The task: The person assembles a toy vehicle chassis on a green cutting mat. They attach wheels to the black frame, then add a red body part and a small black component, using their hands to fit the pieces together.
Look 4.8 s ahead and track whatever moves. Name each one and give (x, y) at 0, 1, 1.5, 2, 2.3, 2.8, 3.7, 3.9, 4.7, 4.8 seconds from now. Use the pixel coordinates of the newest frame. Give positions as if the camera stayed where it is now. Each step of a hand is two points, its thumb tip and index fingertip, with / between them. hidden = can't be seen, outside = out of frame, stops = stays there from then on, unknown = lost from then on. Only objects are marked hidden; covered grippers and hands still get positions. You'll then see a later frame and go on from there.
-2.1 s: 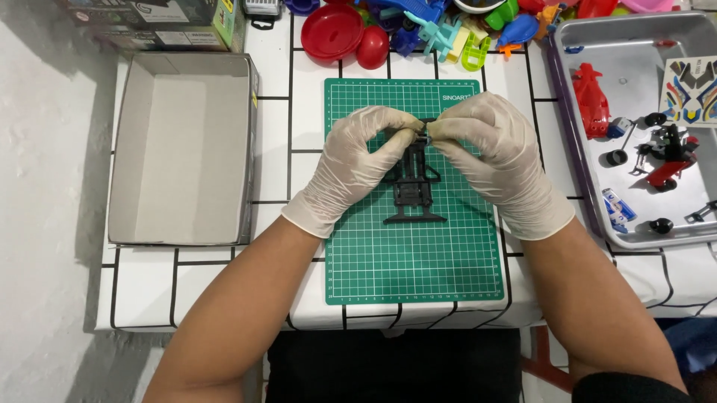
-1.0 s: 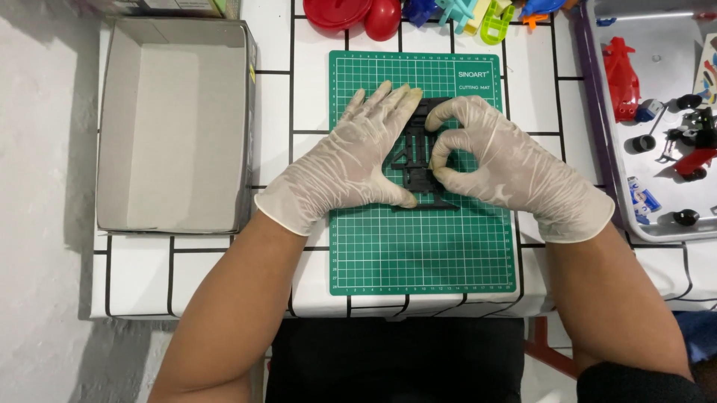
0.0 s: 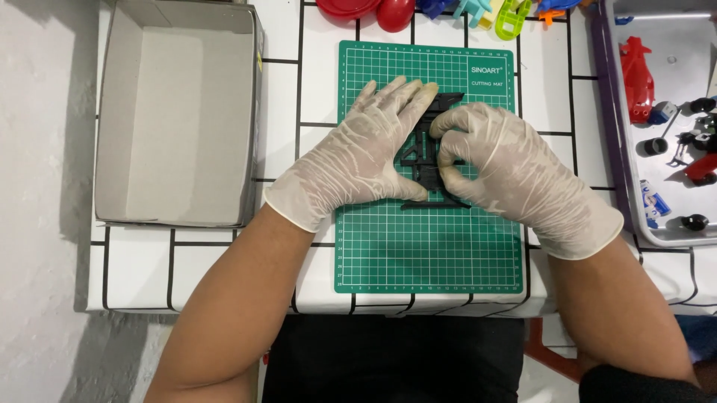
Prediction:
black toy car chassis: (429, 151) (430, 152) (435, 143) (440, 140) (446, 131) (452, 95) (477, 65) (477, 66) (473, 70) (472, 70)
small metal contact strip: hidden (428, 176) (431, 170) (436, 166) (440, 164) (444, 135) hidden hidden hidden hidden
left hand: (432, 203)/(436, 84) (430, 205)/(439, 88) (437, 201)/(452, 74) (438, 199)/(458, 74) (436, 191)/(461, 62) (446, 155)/(459, 31) (441, 120)/(447, 45) (445, 121)/(456, 68) (453, 128)/(456, 87) (453, 128)/(456, 87)
right hand: (445, 166)/(450, 167) (441, 171)/(443, 172) (439, 172)/(437, 163) (446, 166)/(447, 165) (498, 117)/(474, 107) (481, 96)/(461, 66) (476, 88)/(468, 65) (475, 86)/(469, 64) (465, 92)/(461, 62) (463, 93)/(459, 62)

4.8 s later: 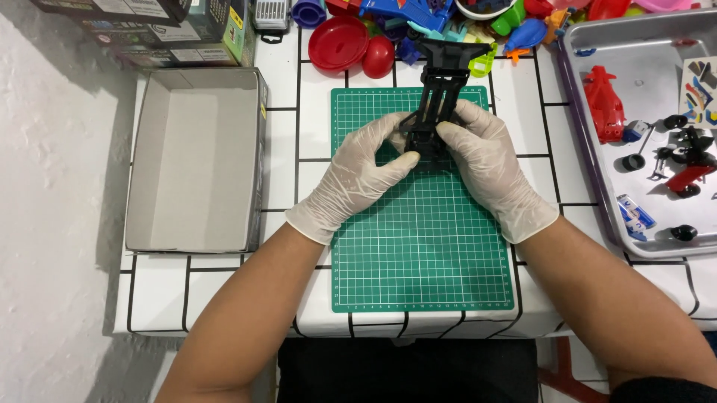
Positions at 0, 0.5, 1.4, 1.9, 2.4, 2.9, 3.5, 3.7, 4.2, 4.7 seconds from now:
black toy car chassis: (437, 106) (437, 108) (431, 105) (428, 110) (425, 115) (431, 108) (427, 101) stops
left hand: (424, 156)/(424, 121) (424, 158)/(424, 119) (420, 153)/(422, 118) (421, 161)/(421, 123) (422, 162)/(419, 127) (418, 153)/(417, 124) (405, 145)/(412, 115) stops
right hand: (433, 126)/(427, 100) (430, 128)/(424, 99) (449, 113)/(442, 110) (444, 122)/(439, 123) (449, 122)/(441, 126) (452, 116)/(445, 117) (673, 67)/(670, 59) outside/(712, 119) (706, 134)/(675, 130) (689, 128)/(675, 131)

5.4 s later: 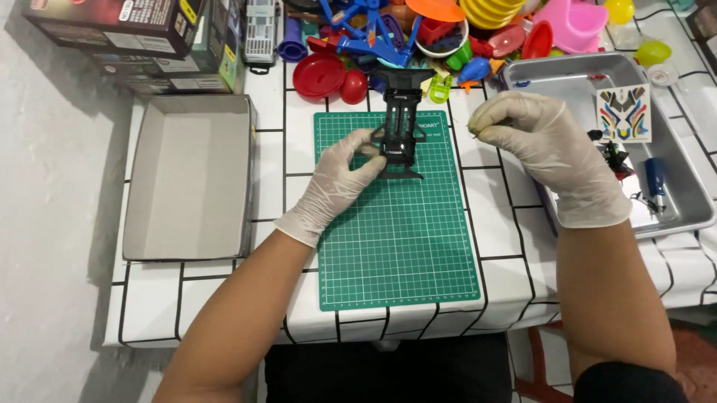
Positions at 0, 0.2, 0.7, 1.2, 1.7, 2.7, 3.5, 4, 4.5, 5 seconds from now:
black toy car chassis: (400, 123) (401, 122) (396, 122) (395, 124) (395, 124) (397, 124) (403, 125) (398, 120) (394, 115) (391, 112)
small brass metal clip: (475, 135) (426, 135) (396, 148) hidden hidden hidden hidden hidden hidden hidden
right hand: (475, 135)/(474, 130) (426, 137)/(426, 130) (400, 148)/(400, 145) (394, 145)/(393, 144) (390, 139)/(390, 141) (395, 144)/(391, 134) (394, 144)/(396, 131) (407, 137)/(398, 125) (399, 141)/(389, 130) (412, 140)/(397, 128)

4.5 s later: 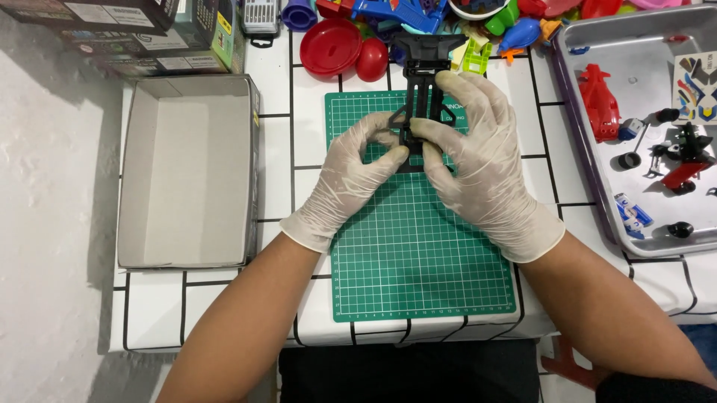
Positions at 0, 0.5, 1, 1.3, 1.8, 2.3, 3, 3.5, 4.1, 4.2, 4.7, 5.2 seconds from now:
black toy car chassis: (422, 102) (419, 98) (405, 85) (405, 85) (407, 92) (399, 99) (400, 100) stops
left hand: (406, 150)/(408, 118) (403, 146)/(405, 116) (386, 133)/(388, 102) (390, 131)/(386, 101) (389, 125)/(393, 103) (385, 118)/(389, 111) (391, 121)/(392, 120) (392, 122)/(393, 121) (394, 122)/(395, 122) stops
right hand: (428, 133)/(416, 121) (445, 133)/(427, 120) (413, 174)/(442, 82) (405, 163)/(439, 81) (402, 162)/(437, 88) (400, 167)/(431, 95) (397, 167)/(406, 111) (401, 168)/(406, 118) (397, 173)/(414, 103) (396, 177)/(409, 108) (399, 173)/(398, 124) (400, 174)/(415, 104)

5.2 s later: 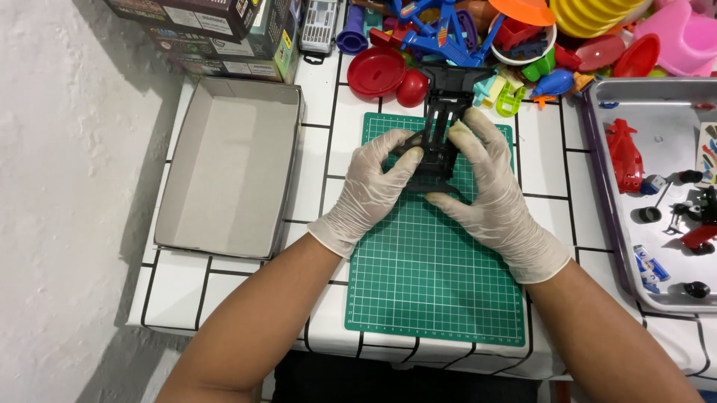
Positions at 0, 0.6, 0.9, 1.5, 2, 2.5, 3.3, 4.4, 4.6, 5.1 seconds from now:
black toy car chassis: (440, 128) (435, 124) (436, 124) (439, 123) (441, 124) (441, 123) (446, 124) (449, 152) stops
left hand: (429, 148)/(431, 146) (425, 141)/(428, 140) (425, 140)/(430, 138) (423, 139)/(431, 127) (423, 142)/(431, 129) (420, 142)/(429, 130) (417, 120)/(441, 111) (455, 137)/(448, 148) (456, 140)/(445, 152) (453, 146)/(443, 156)
right hand: (425, 192)/(450, 130) (426, 195)/(471, 113) (425, 197)/(467, 115) (425, 195)/(468, 114) (426, 195)/(467, 115) (426, 196)/(469, 118) (432, 196)/(474, 114) (464, 163)/(460, 164) (466, 163)/(462, 159) (467, 163)/(461, 149)

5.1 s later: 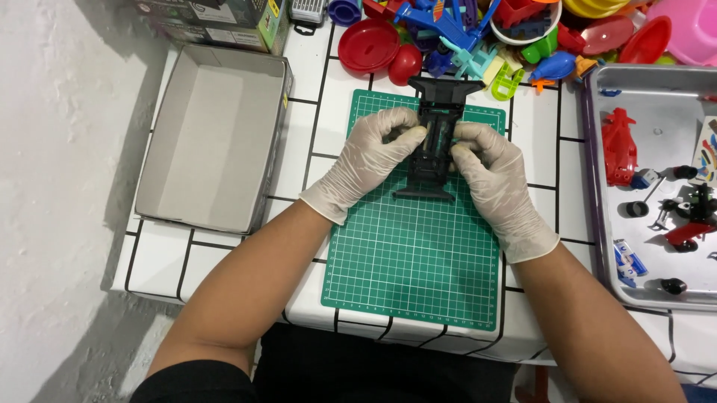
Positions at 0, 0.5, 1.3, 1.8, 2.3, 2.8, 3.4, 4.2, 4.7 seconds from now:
black toy car chassis: (435, 139) (435, 139) (444, 151) (444, 149) (441, 144) (442, 147) (441, 148) (447, 151) (442, 143)
left hand: (435, 129)/(425, 139) (434, 127)/(426, 137) (443, 143)/(434, 148) (439, 143)/(434, 146) (433, 136)/(435, 137) (433, 143)/(434, 143) (433, 137)/(436, 139) (437, 144)/(438, 145) (436, 136)/(434, 138)
right hand: (452, 148)/(447, 133) (453, 148)/(447, 134) (446, 147)/(450, 151) (445, 146)/(449, 150) (483, 122)/(482, 114) (462, 133)/(460, 121) (483, 125)/(482, 115) (472, 139)/(459, 122) (477, 122)/(469, 127)

